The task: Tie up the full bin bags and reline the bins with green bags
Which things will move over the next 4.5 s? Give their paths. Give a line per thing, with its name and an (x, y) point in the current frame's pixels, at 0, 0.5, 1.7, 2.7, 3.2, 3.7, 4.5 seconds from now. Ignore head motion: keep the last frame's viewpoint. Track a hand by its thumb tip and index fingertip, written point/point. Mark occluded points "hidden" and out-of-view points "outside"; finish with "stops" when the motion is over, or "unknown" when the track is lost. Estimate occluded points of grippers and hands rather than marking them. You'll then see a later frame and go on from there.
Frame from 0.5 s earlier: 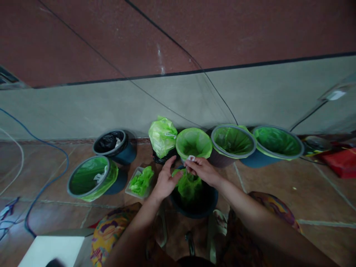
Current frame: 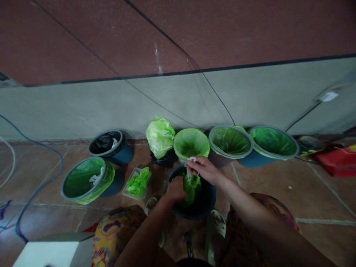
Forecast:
green bin bag with white drawstring: (191, 188) (188, 187) (185, 193) (187, 191) stops
left hand: (186, 194)/(187, 183) (183, 173)/(186, 180) (188, 175)/(189, 180) (186, 179)/(187, 178) (184, 177)/(183, 180) (185, 176)/(182, 184) (191, 176)/(190, 180)
right hand: (185, 161)/(186, 169) (189, 158)/(193, 166) (189, 180)/(190, 182) (189, 181)/(186, 183) (194, 170)/(191, 172) (191, 166)/(188, 170) (186, 163)/(184, 163)

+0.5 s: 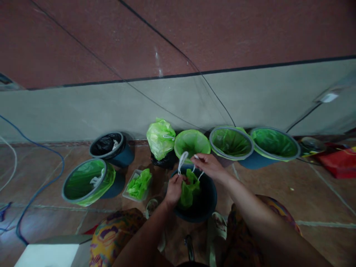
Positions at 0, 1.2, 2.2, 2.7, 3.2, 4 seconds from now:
left hand: (184, 175)/(187, 182) (188, 177)/(190, 182) (187, 181)/(188, 180) (184, 179)/(184, 182) (185, 178)/(183, 186) (192, 178)/(191, 182)
right hand: (190, 160)/(193, 168) (190, 182)/(191, 185) (190, 183)/(187, 185) (195, 172)/(192, 174) (192, 168)/(189, 172) (187, 165)/(184, 165)

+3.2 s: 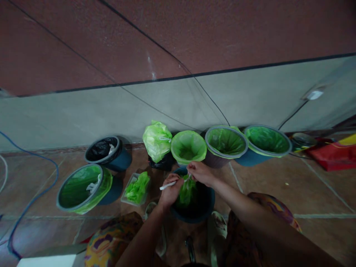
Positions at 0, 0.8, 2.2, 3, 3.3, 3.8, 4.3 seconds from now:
left hand: (183, 179)/(180, 187) (189, 179)/(188, 182) (182, 181)/(185, 173) (183, 181)/(183, 184) (178, 187)/(180, 187) (191, 206)/(189, 188) (188, 190)/(190, 189)
right hand: (189, 169)/(186, 172) (183, 166)/(181, 166) (187, 178)/(183, 178) (188, 177)/(187, 182) (192, 178)/(193, 181) (195, 196)/(189, 185) (191, 188)/(187, 184)

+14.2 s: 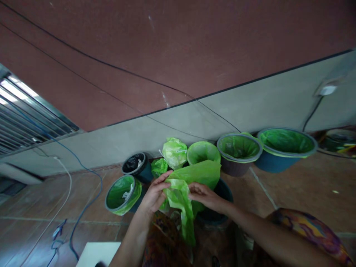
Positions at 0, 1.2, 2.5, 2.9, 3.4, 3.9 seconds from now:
empty green bin liner: (186, 189) (192, 184) (204, 201) (212, 208) (210, 203) (207, 199)
left hand: (172, 185)/(173, 172) (149, 196)/(148, 188) (191, 192)/(193, 189) (199, 200)/(202, 200) unknown
right hand: (189, 196)/(188, 194) (237, 160)/(233, 158) unknown

